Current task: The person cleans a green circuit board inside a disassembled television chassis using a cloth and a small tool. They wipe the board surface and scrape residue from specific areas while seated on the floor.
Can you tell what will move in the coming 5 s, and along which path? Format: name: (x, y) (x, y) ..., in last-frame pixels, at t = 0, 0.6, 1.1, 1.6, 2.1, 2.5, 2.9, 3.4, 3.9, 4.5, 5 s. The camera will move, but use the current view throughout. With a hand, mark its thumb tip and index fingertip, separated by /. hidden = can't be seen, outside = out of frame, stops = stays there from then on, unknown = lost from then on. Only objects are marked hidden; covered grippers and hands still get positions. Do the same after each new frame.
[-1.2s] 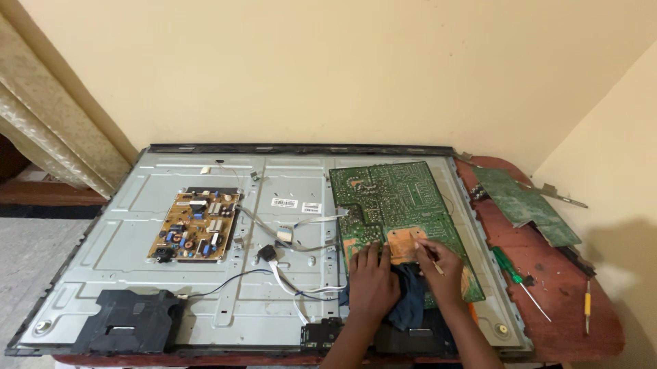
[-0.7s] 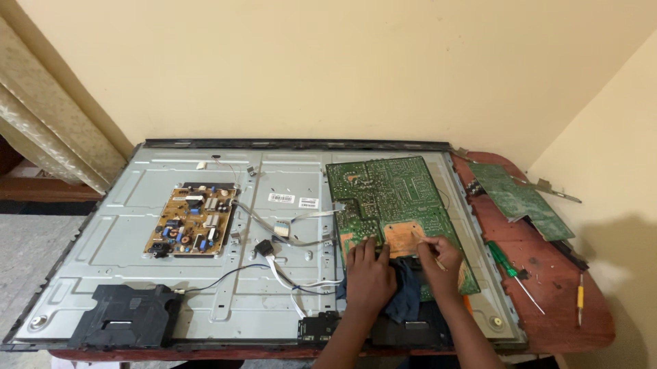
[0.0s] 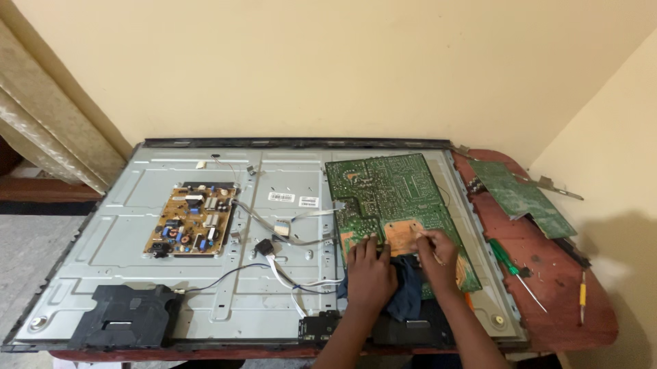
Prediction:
small red and tan scraping tool: (430, 249) (418, 246) (411, 238) (418, 232) (413, 231) (411, 236) (420, 239) (418, 237) (414, 237) stops
right hand: (421, 239)/(419, 235) (407, 238)/(409, 231) (403, 234)/(406, 228) (405, 235)/(407, 230) (404, 230)/(407, 225) (402, 233)/(406, 230) (400, 233)/(403, 231) (400, 234)/(405, 232) (399, 236)/(402, 235) stops

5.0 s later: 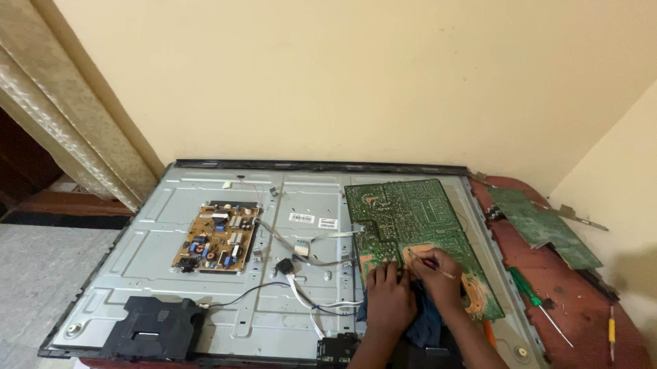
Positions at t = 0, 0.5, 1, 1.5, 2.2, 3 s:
small red and tan scraping tool: (432, 265) (431, 266) (432, 275) (433, 282) (444, 289) (441, 285)
right hand: (417, 256)/(420, 255) (414, 262)/(418, 259) (413, 268)/(419, 267) (415, 268)/(421, 265) (422, 281)/(427, 275) (423, 275)/(427, 271)

